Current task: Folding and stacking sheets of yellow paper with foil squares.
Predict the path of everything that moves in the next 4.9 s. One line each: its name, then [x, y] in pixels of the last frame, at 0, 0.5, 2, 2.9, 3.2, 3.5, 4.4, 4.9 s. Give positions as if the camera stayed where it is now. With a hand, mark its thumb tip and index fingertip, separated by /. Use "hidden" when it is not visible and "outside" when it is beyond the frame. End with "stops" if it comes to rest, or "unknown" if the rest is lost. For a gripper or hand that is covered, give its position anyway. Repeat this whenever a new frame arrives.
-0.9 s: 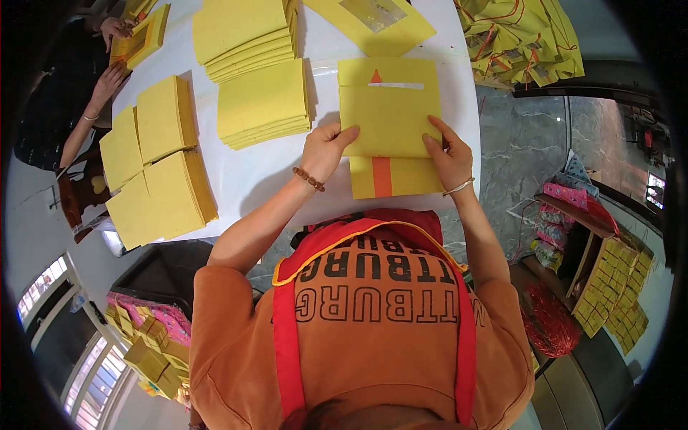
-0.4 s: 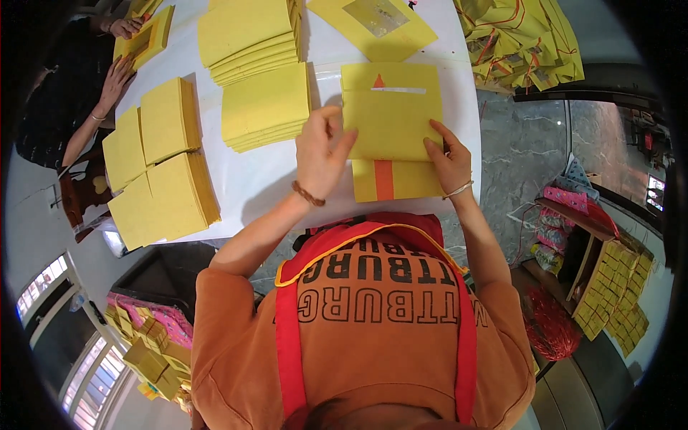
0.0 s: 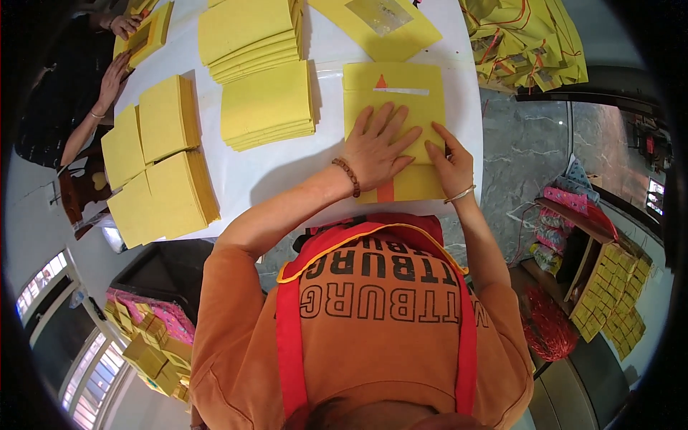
yellow paper sheet with foil square: [393, 114] [395, 113] [267, 95] [271, 98] [268, 94] [268, 88] [263, 95] [263, 95]
yellow paper sheet with foil square: [406, 184] [406, 184] [406, 184] [406, 184] [406, 184] [397, 135] stops
left hand: [409, 159]/[420, 128] [404, 160]/[412, 128] [264, 120]/[270, 97] [285, 129]/[272, 100] [274, 120]/[267, 102] [280, 104]/[271, 98] [367, 172]/[366, 168] [361, 150]/[364, 155]
right hand: [430, 146]/[434, 125] [391, 149]/[403, 110] [454, 148]/[450, 136] [312, 146]/[299, 117] [390, 137]/[386, 112] [416, 149]/[411, 132] [450, 129]/[419, 131] [423, 157]/[423, 115]

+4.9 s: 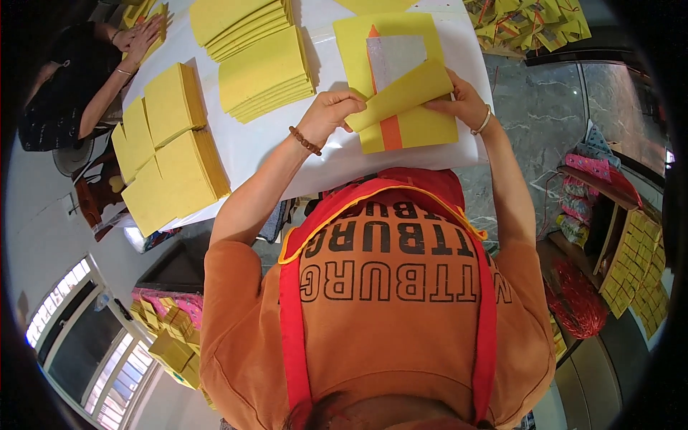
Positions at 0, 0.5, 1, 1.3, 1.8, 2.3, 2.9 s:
yellow paper sheet with foil square: [393, 77] [393, 78] [397, 70] [402, 96] [399, 80] [397, 79] [396, 74]
left hand: [362, 104]/[367, 110] [361, 103]/[364, 110] [357, 115]/[369, 85] [352, 125]/[373, 107] [367, 113]/[364, 111] [366, 108]/[349, 91] [419, 116]/[422, 84]
right hand: [428, 106]/[423, 66] [430, 101]/[425, 64] [435, 97]/[426, 90] [442, 126]/[434, 117] [433, 110]/[431, 99] [431, 102]/[436, 77] [430, 100]/[435, 75]

